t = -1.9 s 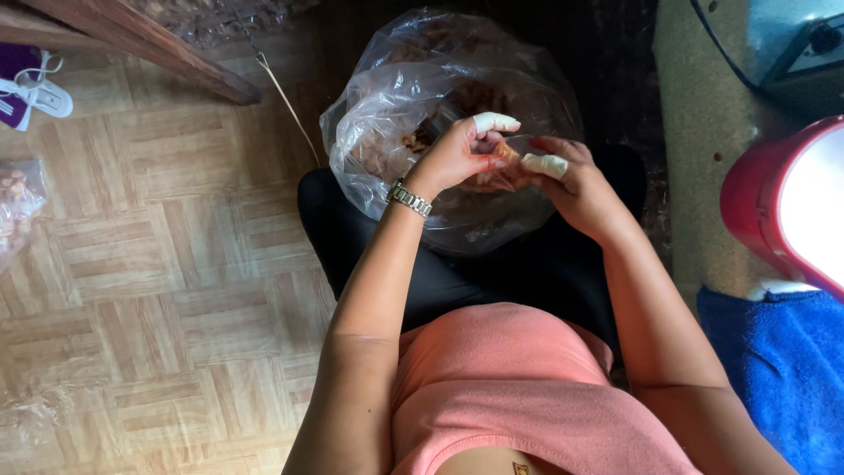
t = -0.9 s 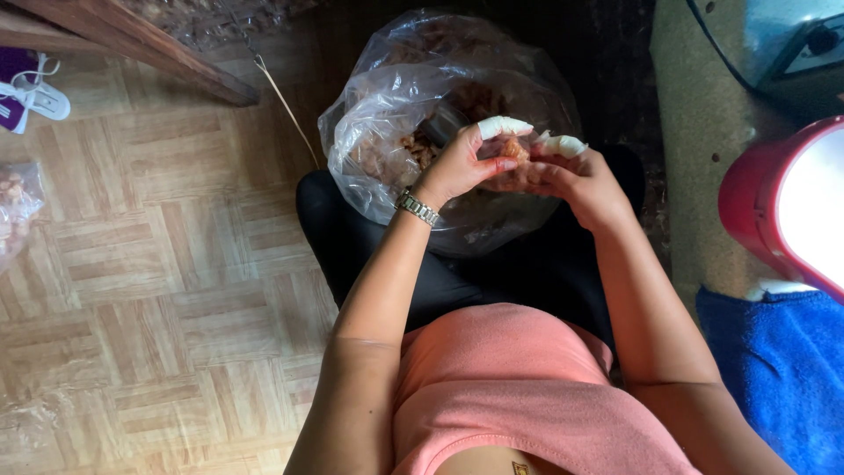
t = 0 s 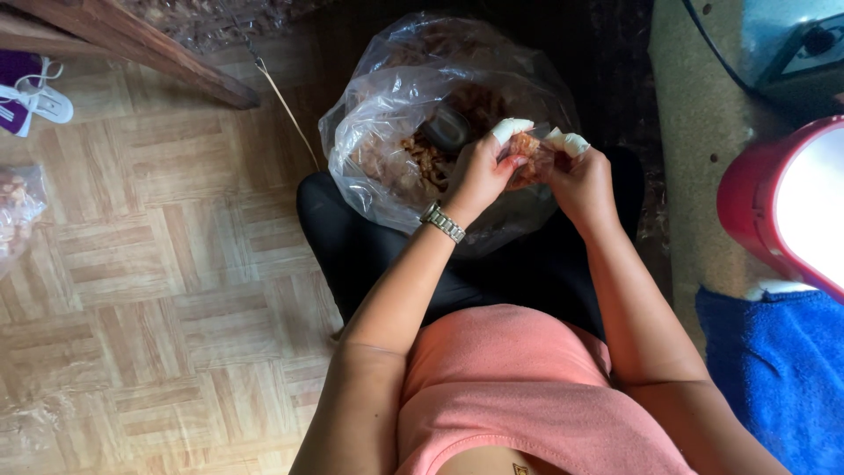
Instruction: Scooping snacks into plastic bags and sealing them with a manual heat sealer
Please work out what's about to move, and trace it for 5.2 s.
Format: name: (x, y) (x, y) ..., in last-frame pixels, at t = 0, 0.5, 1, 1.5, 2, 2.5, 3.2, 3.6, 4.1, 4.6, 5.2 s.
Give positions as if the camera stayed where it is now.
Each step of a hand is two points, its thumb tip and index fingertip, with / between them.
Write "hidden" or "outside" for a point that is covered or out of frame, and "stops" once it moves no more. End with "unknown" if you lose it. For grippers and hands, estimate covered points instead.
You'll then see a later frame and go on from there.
small clear plastic snack bag: (529, 160) (524, 161) (518, 167) (637, 134) outside outside outside outside outside outside outside
left hand: (531, 161)/(532, 126) (532, 161)/(537, 127) (522, 153)/(528, 115) (584, 220)/(587, 131) outside outside outside outside outside outside outside
right hand: (534, 157)/(538, 143) (540, 161)/(543, 144) (549, 180)/(566, 155) (755, 157)/(770, 159) outside outside outside outside outside outside outside

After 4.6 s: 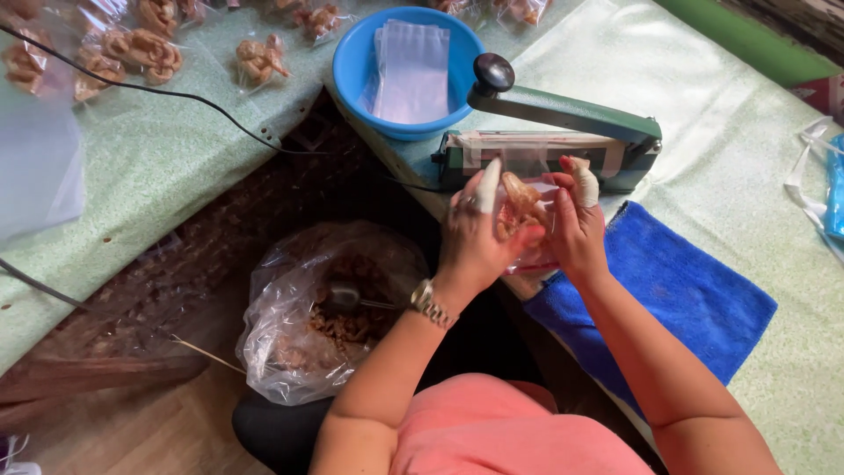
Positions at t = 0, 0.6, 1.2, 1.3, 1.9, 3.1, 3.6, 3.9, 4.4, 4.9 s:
small clear plastic snack bag: (525, 208) (519, 197) (563, 169) (564, 181) (541, 187) (543, 186) (556, 180) (555, 188) (536, 196) (542, 194)
left hand: (547, 232)/(494, 163) (528, 225)/(501, 163) (541, 204)/(530, 160) (536, 199)/(531, 160) (563, 240)/(526, 139) (554, 170)/(545, 130) (560, 194)/(558, 156) (557, 191)/(555, 174) (526, 180)/(510, 129) (526, 182)/(514, 132)
right hand: (567, 189)/(567, 160) (552, 181)/(555, 151) (536, 212)/(581, 164) (543, 206)/(581, 157) (594, 197)/(585, 146) (573, 168)/(584, 128) (576, 193)/(596, 138) (564, 203)/(589, 154) (601, 206)/(526, 157) (600, 180)/(543, 129)

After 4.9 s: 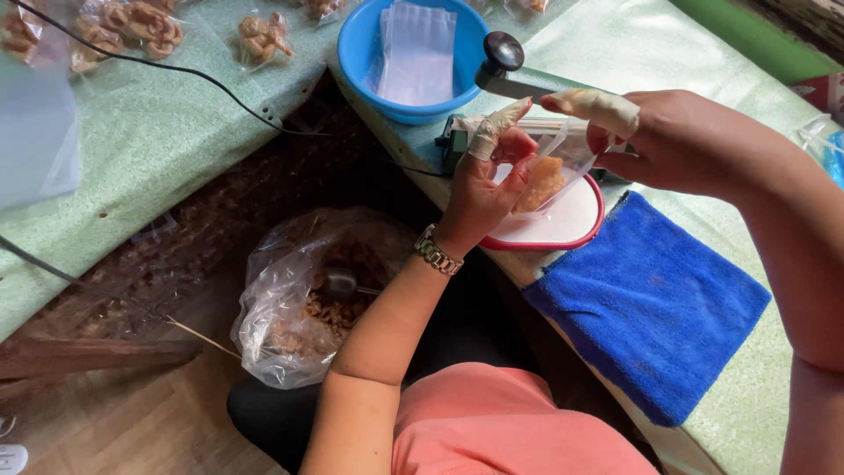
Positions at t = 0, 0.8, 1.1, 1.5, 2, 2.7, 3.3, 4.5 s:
small clear plastic snack bag: (545, 177) (542, 177) (509, 172) (523, 171) stops
left hand: (532, 159)/(522, 107) (548, 150)/(547, 121) (458, 131)/(440, 112) (405, 132)/(395, 113) (487, 117)/(462, 84) (481, 91)/(496, 91) (538, 25)/(522, 64) (527, 16)/outside
right hand: (605, 159)/(551, 105) (577, 156)/(596, 94) (548, 113)/(534, 86) (464, 57)/(434, 83) (562, 92)/(533, 83) (554, 96)/(533, 78) (548, 91)/(552, 82) (549, 84)/(538, 70)

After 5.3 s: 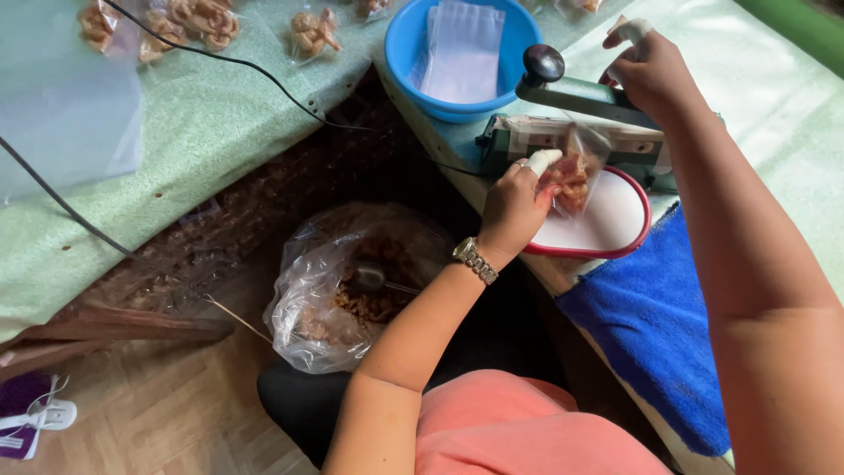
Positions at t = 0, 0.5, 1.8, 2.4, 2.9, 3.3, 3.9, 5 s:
small clear plastic snack bag: (570, 174) (467, 20) hidden hidden hidden hidden hidden hidden
small clear plastic snack bag: hidden hidden (366, 105) (285, 349) (256, 346) (255, 338) (258, 343) (267, 341)
metal scoop: (369, 277) (369, 277) (369, 277) (362, 273) (358, 272) (374, 278) (390, 298) (392, 312)
green manual heat sealer with lever: (593, 129) (595, 126) (552, 120) stops
left hand: (553, 190)/(556, 153) (433, 18)/outside (341, 121)/(328, 109) (281, 350)/(264, 342) (244, 347)/(249, 336) (264, 339)/(252, 328) (268, 344)/(251, 330) (273, 346)/(263, 325)
right hand: (625, 72)/(605, 49) (621, 73)/(602, 51) (635, 47)/(626, 16) (399, 296)/(405, 290) (379, 260)/(384, 266) (392, 267)/(387, 262) (409, 266)/(409, 268) (421, 290)/(422, 288)

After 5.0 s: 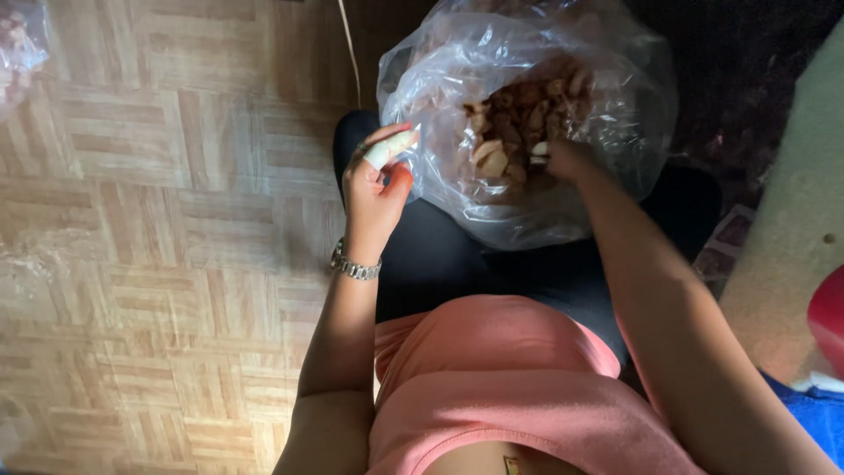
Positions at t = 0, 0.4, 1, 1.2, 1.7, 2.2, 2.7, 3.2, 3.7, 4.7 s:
small clear plastic snack bag: (406, 156) (436, 149) (520, 126) (526, 129) (538, 133) (548, 138) (511, 129) (487, 137) (489, 143) (499, 141)
metal scoop: (501, 158) (528, 138) (585, 147) (581, 151) (581, 161) (596, 167) (584, 175) (553, 140) hidden hidden
left hand: (406, 164)/(416, 134) (422, 159)/(441, 129) (519, 136)/(529, 106) (526, 136)/(538, 105) (541, 140)/(544, 111) (535, 141)/(548, 120) (498, 130)/(510, 106) (480, 140)/(490, 117) (484, 140)/(498, 112) (481, 141)/(498, 111)
right hand: (551, 165)/(551, 161) (561, 167)/(564, 143) (647, 174)/(662, 168) (644, 182)/(666, 175) (639, 190)/(664, 176) (651, 199)/(672, 185) (626, 217)/(633, 183) (574, 178)/(584, 156) (504, 167)/(506, 151) (521, 146)/(533, 132)

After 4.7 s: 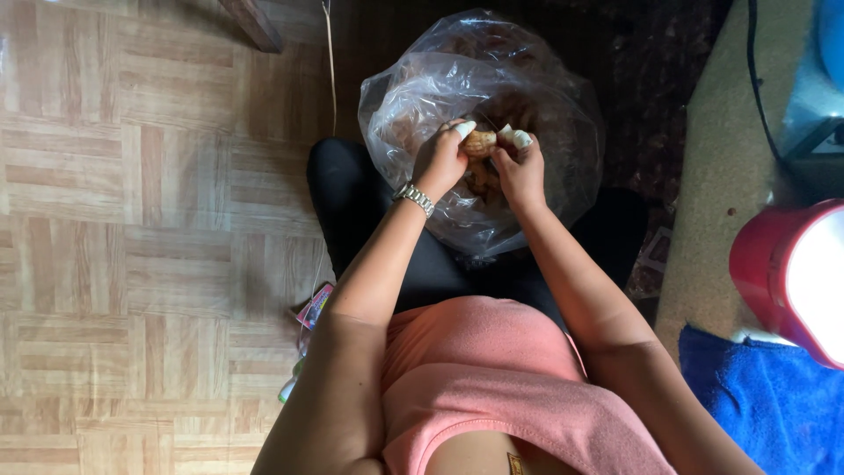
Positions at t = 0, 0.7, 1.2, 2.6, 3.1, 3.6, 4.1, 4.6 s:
small clear plastic snack bag: (475, 149) (484, 154) (503, 152) outside outside (411, 135) (415, 141) (419, 143)
left hand: (459, 152)/(472, 127) (473, 156)/(490, 130) (501, 146)/(513, 129) outside outside (433, 173)/(415, 151) (432, 172)/(420, 147) (425, 176)/(409, 141)
right hand: (495, 150)/(504, 139) (479, 147)/(491, 138) (502, 190)/(512, 175) outside outside (525, 162)/(526, 148) (476, 157)/(479, 148) (463, 151)/(465, 145)

